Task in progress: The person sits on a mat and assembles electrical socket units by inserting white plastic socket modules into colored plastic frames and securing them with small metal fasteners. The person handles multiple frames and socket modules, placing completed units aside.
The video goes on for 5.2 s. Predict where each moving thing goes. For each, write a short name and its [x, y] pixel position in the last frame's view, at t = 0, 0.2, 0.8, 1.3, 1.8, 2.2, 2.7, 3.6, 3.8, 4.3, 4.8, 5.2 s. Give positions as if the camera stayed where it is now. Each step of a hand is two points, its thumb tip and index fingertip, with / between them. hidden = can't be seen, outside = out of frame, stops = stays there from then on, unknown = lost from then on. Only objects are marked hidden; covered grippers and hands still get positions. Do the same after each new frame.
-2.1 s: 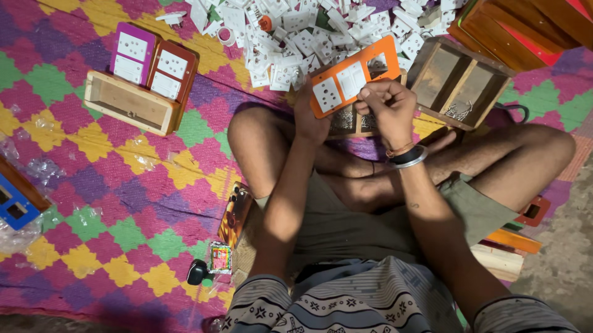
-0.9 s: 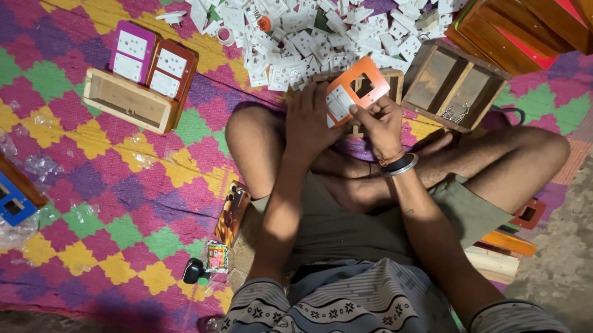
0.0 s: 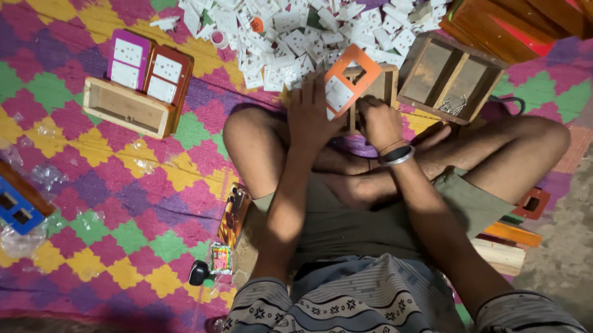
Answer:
orange switchboard plate with white socket modules: [344, 88] [338, 94] [329, 137] [328, 120] [343, 130] [331, 120] [303, 119] [309, 150] [301, 151] [298, 150] [299, 157] [289, 150]
left hand: [343, 112]/[321, 72] [339, 117]/[315, 77] [323, 160]/[317, 113] [327, 148]/[316, 93] [338, 154]/[333, 101] [326, 150]/[316, 96] [299, 149]/[286, 93] [307, 174]/[298, 124] [301, 177]/[290, 129] [296, 172]/[287, 127] [292, 182]/[285, 136] [288, 171]/[275, 125]
right hand: [359, 116]/[361, 109] [361, 117]/[362, 111] [333, 129]/[331, 124] [324, 121]/[323, 106] [342, 126]/[341, 121] [348, 101]/[350, 97] [305, 107]/[304, 102] [313, 137]/[315, 133] [306, 139]/[310, 134] [300, 142]/[299, 120] [299, 149]/[300, 139] [293, 134]/[289, 123]

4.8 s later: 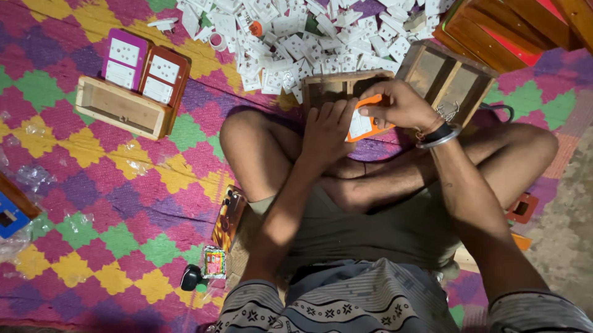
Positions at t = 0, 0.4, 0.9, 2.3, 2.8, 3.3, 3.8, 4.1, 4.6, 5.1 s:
orange switchboard plate with white socket modules: [361, 120] [351, 114] [334, 97] [345, 107] [343, 105] [330, 104] [333, 103] [333, 105] [351, 117] [345, 123]
left hand: [350, 145]/[354, 99] [346, 136]/[342, 91] [337, 118]/[313, 81] [345, 136]/[328, 89] [339, 128]/[321, 89] [330, 123]/[309, 89] [331, 123]/[311, 88] [334, 122]/[315, 87] [344, 142]/[335, 96] [344, 146]/[340, 102]
right hand: [362, 112]/[361, 104] [358, 99]/[354, 89] [358, 125]/[358, 114] [347, 126]/[345, 124] [348, 123]/[355, 124] [353, 127]/[351, 120] [350, 134]/[355, 122] [352, 128]/[351, 120] [357, 123]/[353, 119] [345, 119]/[346, 112]

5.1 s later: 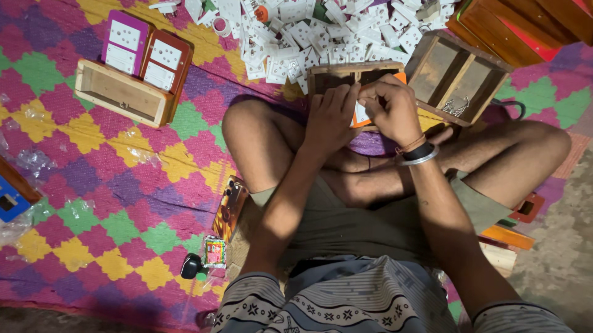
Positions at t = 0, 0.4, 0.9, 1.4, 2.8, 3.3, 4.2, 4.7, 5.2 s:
orange switchboard plate with white socket modules: [362, 106] [364, 110] [369, 102] [368, 112] [369, 108] [367, 107] [318, 74] [313, 67] [318, 67]
left hand: [358, 131]/[358, 84] [359, 133]/[358, 88] [368, 130]/[350, 86] [352, 113]/[351, 106] [363, 123]/[348, 92] [364, 123]/[347, 89] [307, 91]/[315, 69] [287, 86]/[308, 78] [289, 87]/[312, 79]
right hand: [363, 101]/[363, 95] [360, 101]/[365, 95] [390, 100]/[383, 112] [386, 106]/[382, 115] [390, 99]/[383, 107] [387, 101]/[384, 108] [360, 108]/[356, 103] [334, 132]/[326, 133] [344, 124]/[342, 124]

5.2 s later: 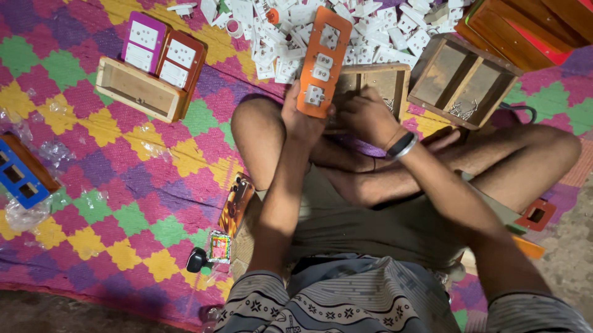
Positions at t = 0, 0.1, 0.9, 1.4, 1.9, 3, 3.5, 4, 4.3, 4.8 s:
orange switchboard plate with white socket modules: [323, 63] [326, 64] [344, 66] [343, 65] [346, 67] [342, 64] stops
left hand: [294, 82]/[317, 74] [297, 82]/[320, 74] [314, 84]/[334, 76] [312, 83]/[332, 75] [316, 86]/[337, 78] [310, 85]/[333, 75] stops
right hand: [349, 120]/[347, 120] [348, 104]/[348, 106] [361, 71]/[359, 72] [357, 70]/[359, 70] [357, 62]/[363, 75] [358, 72]/[359, 65] [354, 74]/[361, 67] [355, 72]/[359, 68] [358, 71]/[360, 65] [361, 71]/[368, 60]

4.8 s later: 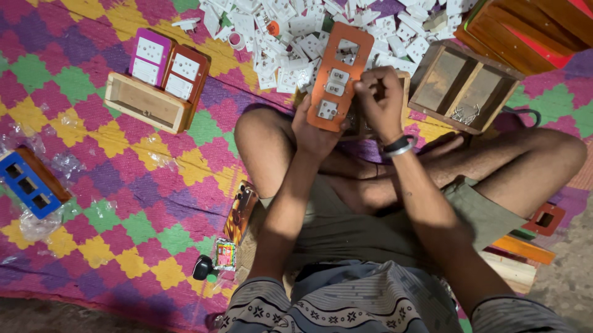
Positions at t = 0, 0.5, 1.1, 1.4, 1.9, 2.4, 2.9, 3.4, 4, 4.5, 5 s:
orange switchboard plate with white socket modules: [339, 78] [334, 76] [329, 78] [315, 71] [318, 73] [324, 71] [327, 71] [335, 72] stops
left hand: [305, 97]/[330, 85] [304, 93]/[325, 81] [302, 94]/[325, 82] [288, 94]/[306, 81] [290, 94]/[311, 83] [294, 92]/[317, 80] [298, 92]/[320, 80] [307, 93]/[328, 82] stops
right hand: [358, 85]/[364, 74] [351, 105]/[350, 72] [347, 105]/[347, 91] [340, 124]/[346, 126] [330, 125]/[334, 122] [342, 123]/[343, 118] [351, 112]/[348, 106] [351, 90]/[346, 88] [349, 88]/[344, 87] [344, 89]/[341, 90] [346, 80]/[354, 97]

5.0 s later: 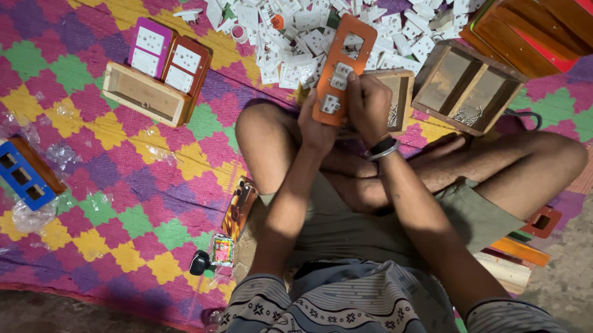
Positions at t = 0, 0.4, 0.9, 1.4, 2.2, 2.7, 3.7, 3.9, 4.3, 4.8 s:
orange switchboard plate with white socket modules: [344, 71] [333, 70] [330, 71] [331, 70] [320, 66] [327, 67] [360, 77] [361, 77] [360, 77] [365, 79]
left hand: [310, 90]/[333, 77] [301, 88]/[324, 75] [299, 90]/[321, 78] [300, 88]/[322, 75] [290, 89]/[312, 76] [297, 87]/[320, 77] [335, 97]/[346, 73] [337, 99]/[348, 75] [337, 96]/[348, 72] [342, 100]/[352, 75]
right hand: [352, 76]/[358, 94] [356, 93]/[345, 84] [365, 96]/[345, 90] [370, 90]/[348, 90] [333, 117]/[335, 116] [341, 119]/[341, 112] [367, 77]/[368, 74] [367, 77]/[371, 83] [365, 76]/[369, 76] [370, 75]/[376, 76]

